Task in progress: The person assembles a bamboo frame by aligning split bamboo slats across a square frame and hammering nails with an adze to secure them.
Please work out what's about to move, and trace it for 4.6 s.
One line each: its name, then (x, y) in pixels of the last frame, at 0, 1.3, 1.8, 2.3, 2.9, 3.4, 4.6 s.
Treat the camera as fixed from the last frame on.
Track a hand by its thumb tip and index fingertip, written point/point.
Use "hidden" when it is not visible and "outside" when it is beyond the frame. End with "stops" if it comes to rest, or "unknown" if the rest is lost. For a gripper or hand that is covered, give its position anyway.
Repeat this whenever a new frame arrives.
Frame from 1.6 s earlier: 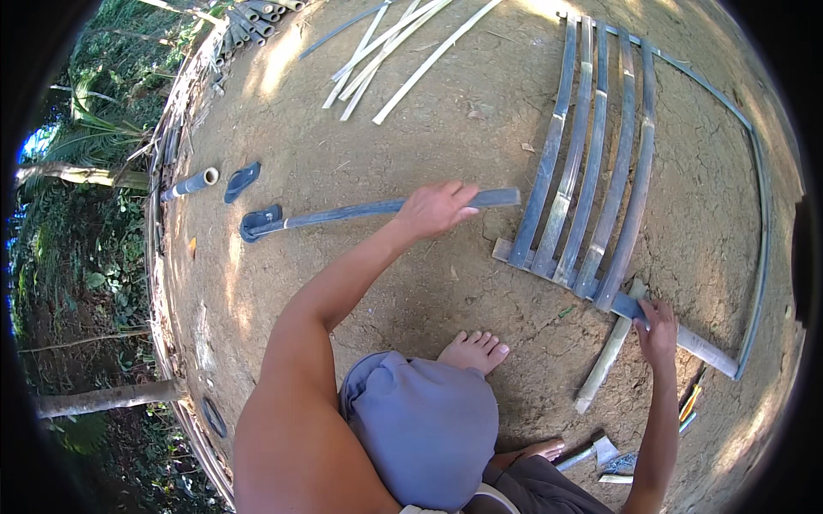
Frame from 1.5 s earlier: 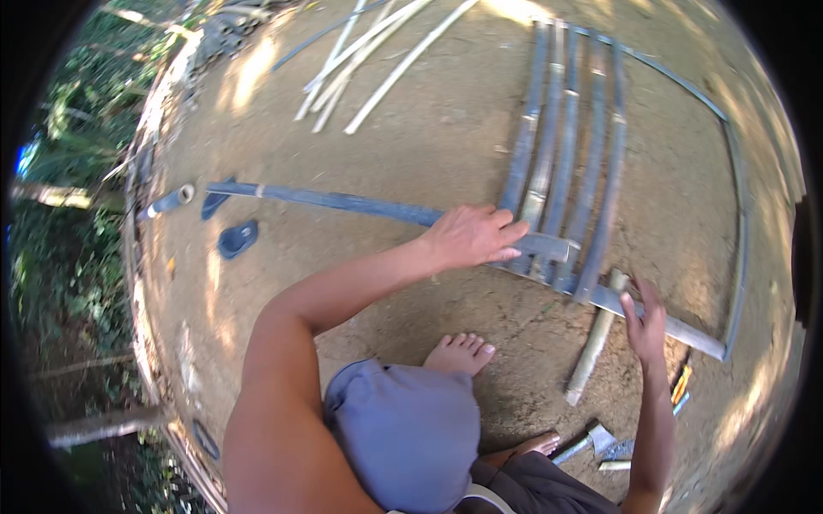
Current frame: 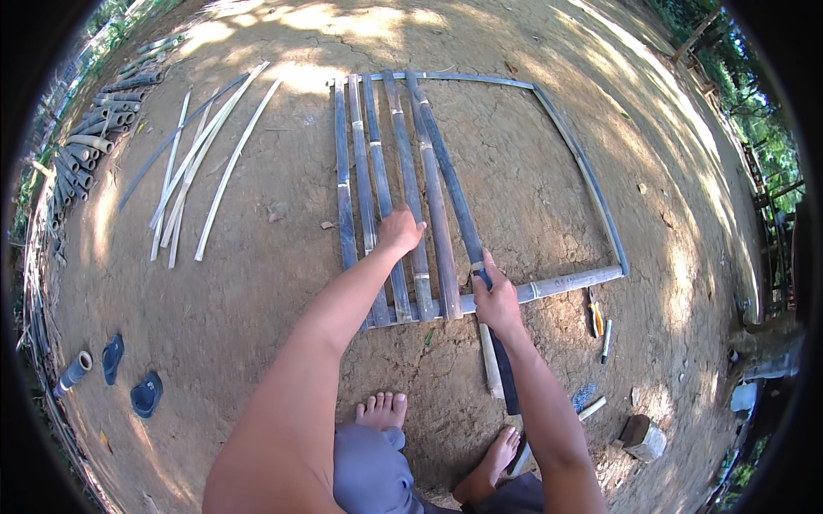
dark split bamboo slat: (462, 212) (460, 210) (452, 213) (457, 207) (454, 192) (455, 201) (459, 201)
left hand: (421, 222)/(400, 212) (422, 236)/(400, 223) (422, 236)/(400, 223) (418, 233)/(396, 217) (436, 239)/(440, 219) (467, 266)/(471, 266) (442, 323)/(441, 296)
right hand: (476, 281)/(484, 252) (457, 224)/(467, 208) (452, 226)/(463, 209) (455, 221)/(464, 202) (491, 287)/(495, 274) (477, 324)/(498, 303) (468, 315)/(487, 302)

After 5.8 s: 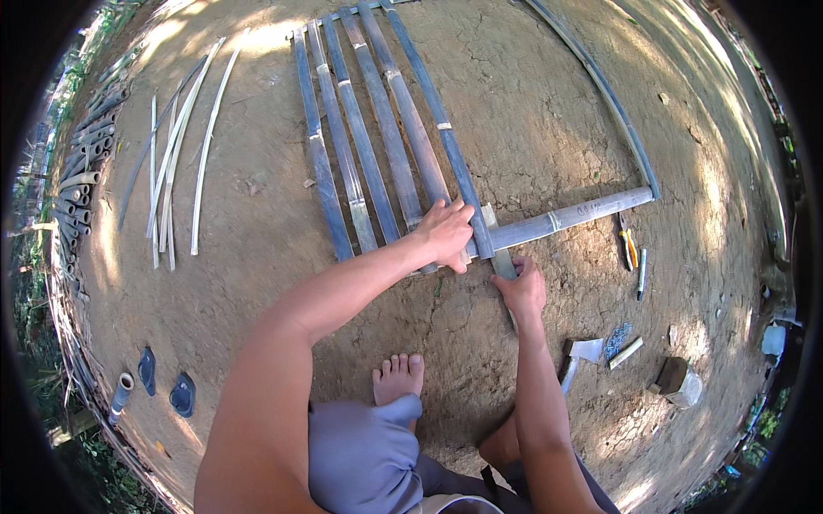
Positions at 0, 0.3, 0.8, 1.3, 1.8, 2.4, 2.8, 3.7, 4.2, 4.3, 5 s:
left hand: (457, 270)/(453, 240) (463, 237)/(455, 209) (461, 155)/(445, 129) (457, 156)/(441, 125) (455, 154)/(439, 123) (486, 144)/(481, 120) outside (479, 235)/(479, 231) (478, 236)/(479, 233) stops
right hand: (493, 280)/(515, 264) (492, 260)/(512, 239) (479, 259)/(492, 236) (477, 258)/(489, 236) (478, 259)/(487, 236) (473, 262)/(488, 235) (477, 260)/(490, 238) (477, 260)/(484, 240) (485, 262)/(496, 240) (508, 274)/(522, 253) (568, 365)/(574, 372)

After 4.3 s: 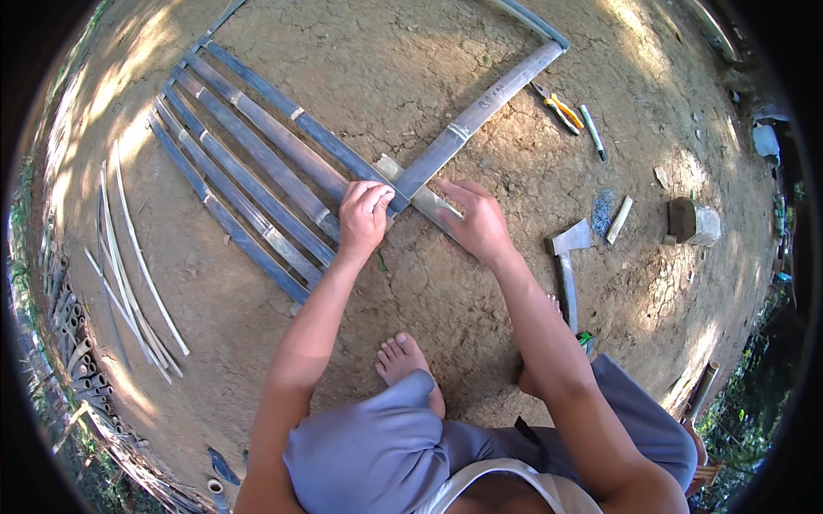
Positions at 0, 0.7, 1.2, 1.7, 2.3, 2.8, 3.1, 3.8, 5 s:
hatchet-like adze: (566, 263) (567, 252) (510, 238) (451, 265) (432, 252) (441, 247) (424, 210) (429, 206) (444, 219)
right hand: (439, 212)/(442, 184) (563, 263)/(574, 264) (497, 245)/(511, 231) (437, 262)/(447, 260) (414, 259)/(431, 249) (436, 266)/(458, 232) (435, 236)/(447, 198) (435, 229)/(445, 192) (448, 240)/(464, 200)

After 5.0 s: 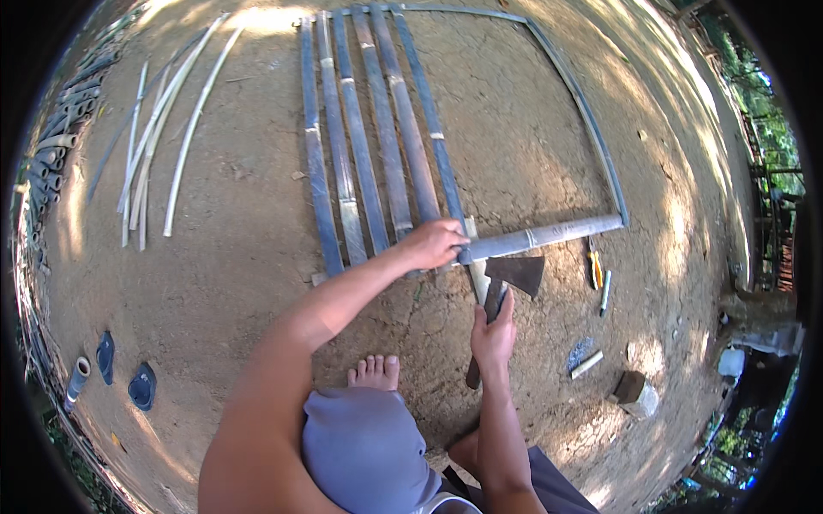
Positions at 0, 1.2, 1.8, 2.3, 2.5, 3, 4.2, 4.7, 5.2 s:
dark split bamboo slat: (437, 136) (436, 136) (438, 138) (447, 137) (445, 140) (446, 139) (445, 137) (457, 136) (443, 140)
hatchet-like adze: (499, 293) (500, 285) (513, 273) (487, 273) (516, 269) (492, 303) (537, 272) (492, 274) (502, 271)
left hand: (456, 250)/(465, 243) (489, 200)/(459, 207) (482, 200)/(461, 209) (479, 202)/(469, 206) (476, 204)/(468, 208) stops
right hand: (481, 309)/(509, 289) (483, 303)/(504, 286) (487, 285)/(512, 264) (484, 290)/(503, 277) (489, 282)/(514, 262) (475, 317)/(493, 304) (494, 282)/(515, 263) (486, 289)/(503, 270) (488, 287)/(507, 267)

